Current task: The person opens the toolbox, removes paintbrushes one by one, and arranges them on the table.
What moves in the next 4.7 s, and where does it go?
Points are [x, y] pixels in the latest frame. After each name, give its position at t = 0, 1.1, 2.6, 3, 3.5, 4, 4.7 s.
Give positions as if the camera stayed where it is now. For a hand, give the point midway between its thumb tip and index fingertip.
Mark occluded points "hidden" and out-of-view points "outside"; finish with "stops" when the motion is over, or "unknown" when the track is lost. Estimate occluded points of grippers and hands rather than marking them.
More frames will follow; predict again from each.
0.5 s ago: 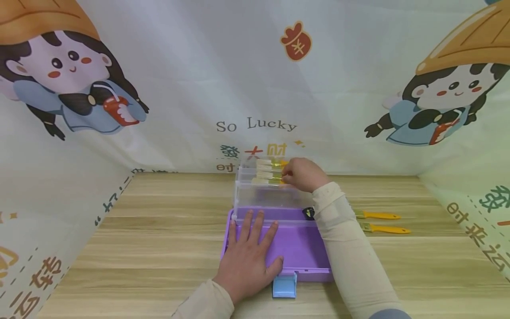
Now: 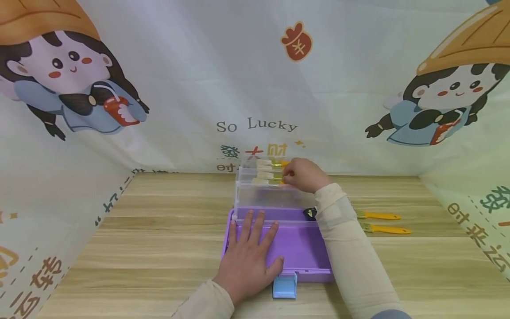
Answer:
paintbrush with orange handle: [287, 176] [285, 176] [287, 166] [294, 168] [324, 188] [365, 208] [385, 235]
right hand: [276, 179] [274, 173] [275, 167] [283, 171] [308, 187] [344, 204] [363, 231]

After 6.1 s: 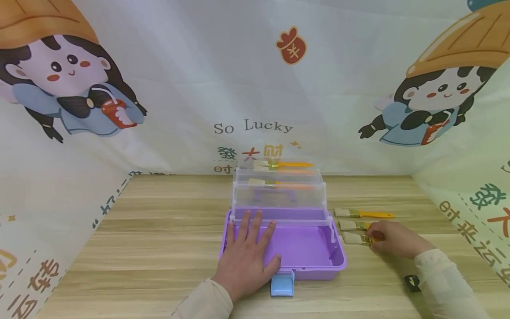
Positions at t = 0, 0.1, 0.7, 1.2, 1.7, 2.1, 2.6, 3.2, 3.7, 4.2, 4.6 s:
right hand: [354, 238] [355, 237] [351, 223] [338, 210] [314, 192] [294, 181] [277, 175] [271, 177] stops

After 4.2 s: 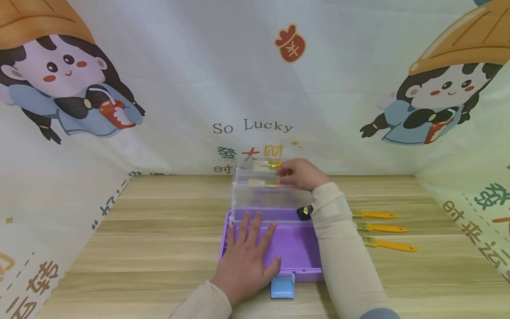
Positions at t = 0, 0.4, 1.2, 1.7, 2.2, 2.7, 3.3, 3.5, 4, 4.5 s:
paintbrush with orange handle: [280, 183] [280, 181] [281, 180] [282, 177] [281, 175] [281, 170] [282, 167] [286, 169] [301, 180] [336, 199]
right hand: [269, 178] [268, 178] [266, 181] [266, 180] [267, 177] [267, 173] [269, 170] [273, 172] [288, 181] [321, 199]

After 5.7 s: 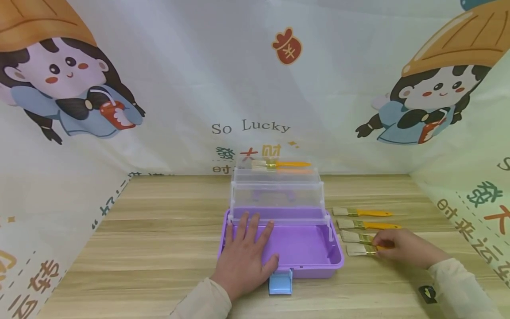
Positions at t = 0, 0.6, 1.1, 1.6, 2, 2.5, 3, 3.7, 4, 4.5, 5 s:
right hand: [358, 246] [357, 250] [356, 246] [343, 220] [314, 190] [282, 169] [270, 164] [267, 171] stops

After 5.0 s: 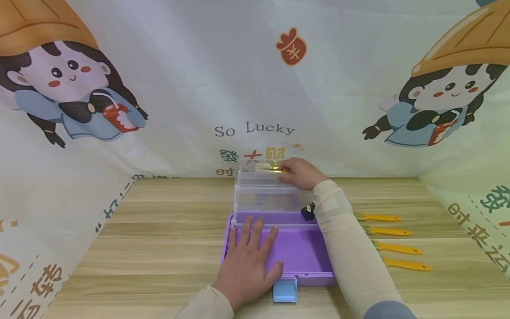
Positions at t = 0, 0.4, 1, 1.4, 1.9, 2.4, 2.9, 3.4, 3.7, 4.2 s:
paintbrush with orange handle: [285, 169] [285, 169] [285, 168] [285, 167] [285, 167] [285, 166] [284, 166] [285, 164] [291, 164] [317, 169]
right hand: [271, 174] [271, 172] [271, 171] [271, 171] [270, 171] [271, 171] [270, 170] [271, 168] [277, 168] [302, 173]

